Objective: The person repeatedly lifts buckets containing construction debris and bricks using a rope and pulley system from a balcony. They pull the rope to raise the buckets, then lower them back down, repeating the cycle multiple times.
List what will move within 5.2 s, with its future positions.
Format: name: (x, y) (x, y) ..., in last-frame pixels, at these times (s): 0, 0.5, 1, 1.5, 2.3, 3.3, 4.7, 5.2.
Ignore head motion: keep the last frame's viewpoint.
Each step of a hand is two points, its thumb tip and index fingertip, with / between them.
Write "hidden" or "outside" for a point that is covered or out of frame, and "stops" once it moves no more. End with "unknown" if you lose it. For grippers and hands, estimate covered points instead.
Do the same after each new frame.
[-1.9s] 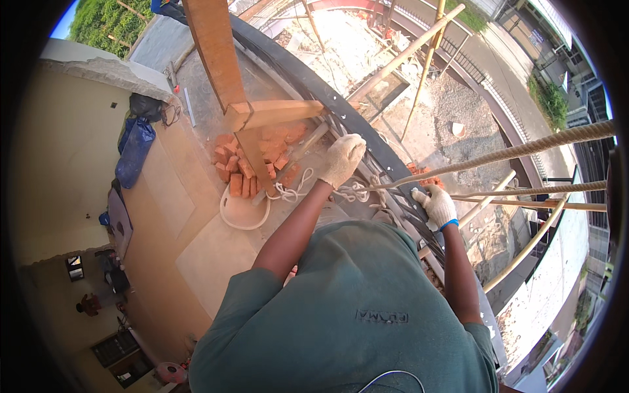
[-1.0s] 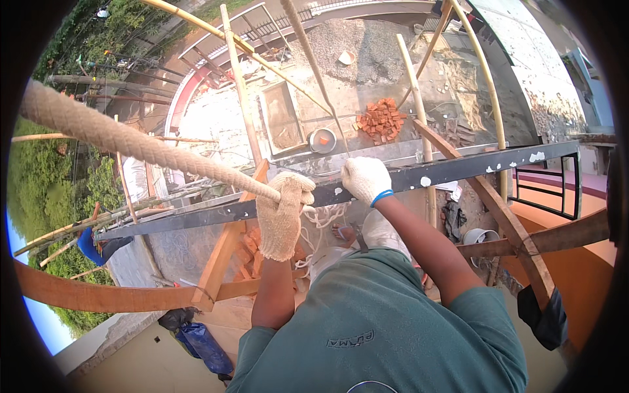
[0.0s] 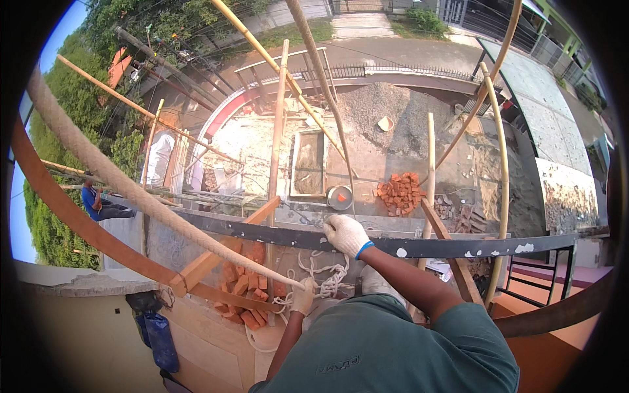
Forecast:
thick beige rope: (297, 285) (302, 241) (305, 230) (324, 255) (298, 212) (267, 242) (254, 273) (291, 243)
left hand: (308, 278)/(313, 287) (311, 263)/(316, 269) (309, 261)/(313, 262) (316, 266)/(315, 259) (286, 94)/(313, 88) (303, 266)/(303, 267) (220, 255)/(228, 245) (302, 259)/(303, 268)
right hand: (324, 225)/(329, 228) (241, 236)/(228, 238) (258, 225)/(265, 237) (294, 227)/(316, 240) (284, 242)/(302, 241) (125, 157)/(165, 145) (253, 281)/(260, 280) (246, 224)/(238, 215)

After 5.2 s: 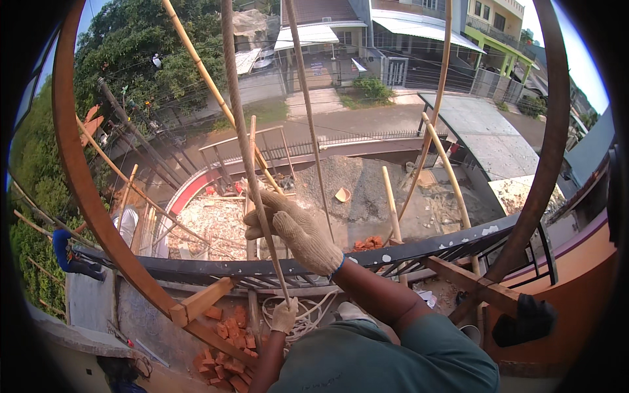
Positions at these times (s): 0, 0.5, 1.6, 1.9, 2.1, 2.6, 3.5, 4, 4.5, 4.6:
thick beige rope: (282, 285) (281, 279) (281, 224) (276, 242) (266, 292) (270, 336) (522, 325) (426, 306) (390, 313) (387, 319)
stack of pink plastic buckets: hidden hidden (316, 254) (315, 247) (331, 229) (319, 179) (377, 371) (355, 346) (272, 330) (266, 331)
stack of pink plastic buckets: hidden hidden hidden (335, 249) (350, 241) (352, 189) outside hidden hidden hidden
left hand: (295, 300)/(295, 309) (270, 253)/(266, 236) (282, 226)/(261, 210) (275, 240)/(275, 248) (271, 291)/(271, 297) (273, 356)/(277, 363) (359, 348)/(366, 349) (323, 343)/(322, 340) (247, 345)/(249, 342) (242, 348)/(244, 344)
right hand: (275, 213)/(258, 220) (282, 302)/(284, 301) (280, 306)/(275, 305) (303, 292)/(301, 288) (362, 210)/(364, 202) (351, 118)/(351, 130) (490, 342)/(476, 339) (413, 348)/(414, 347) (384, 336)/(388, 334) (383, 339)/(391, 335)

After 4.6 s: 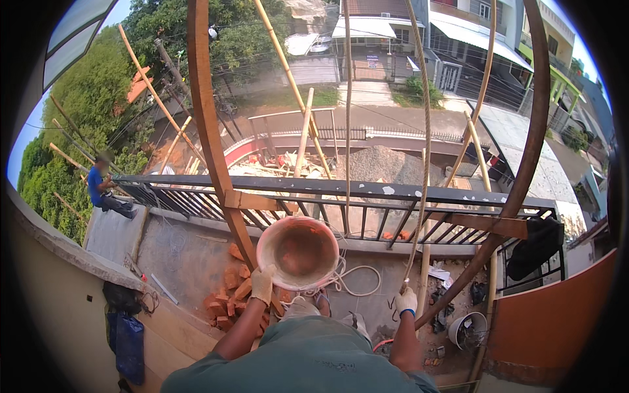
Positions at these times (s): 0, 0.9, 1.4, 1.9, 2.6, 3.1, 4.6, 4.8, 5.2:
thick beige rope: (405, 283) (338, 290) (338, 290) (338, 290) (338, 290) (338, 290) hidden hidden hidden
stack of pink plastic buckets: (298, 253) (355, 296) (321, 368) (311, 342) (295, 347) (339, 330) (223, 364) (210, 371) outside
stack of pink plastic buckets: hidden (354, 352) (354, 352) (354, 352) (340, 350) (347, 341) hidden hidden hidden
left hand: (271, 266)/(273, 264) (343, 280)/(340, 278) (327, 358)/(334, 354) (321, 336)/(324, 331) (348, 341)/(354, 343) (366, 321)/(362, 315) outside outside outside
right hand: (400, 291)/(407, 291) (346, 377)/(346, 376) (296, 375)/(298, 374) (289, 336)/(291, 338) (280, 358)/(279, 354) (321, 338)/(313, 345) (218, 368)/(211, 358) (212, 382)/(207, 372) outside

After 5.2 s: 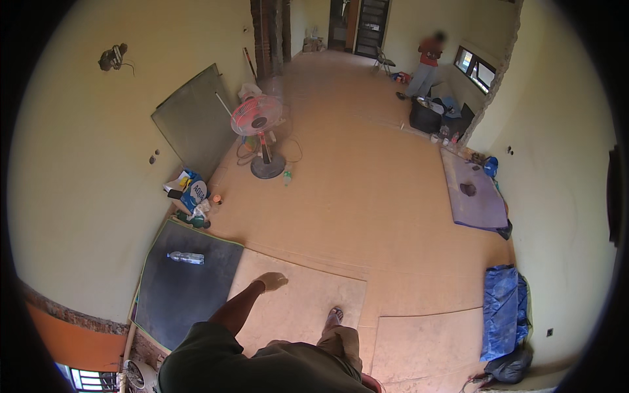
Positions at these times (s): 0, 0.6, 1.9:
stack of pink plastic buckets: (371, 383) (417, 255) (389, 119)
left hand: (289, 284)/(285, 282) (284, 264)/(276, 272) (321, 102)/(317, 108)
right hand: (368, 376)/(376, 379) (429, 260)/(434, 264) (394, 118)/(398, 123)

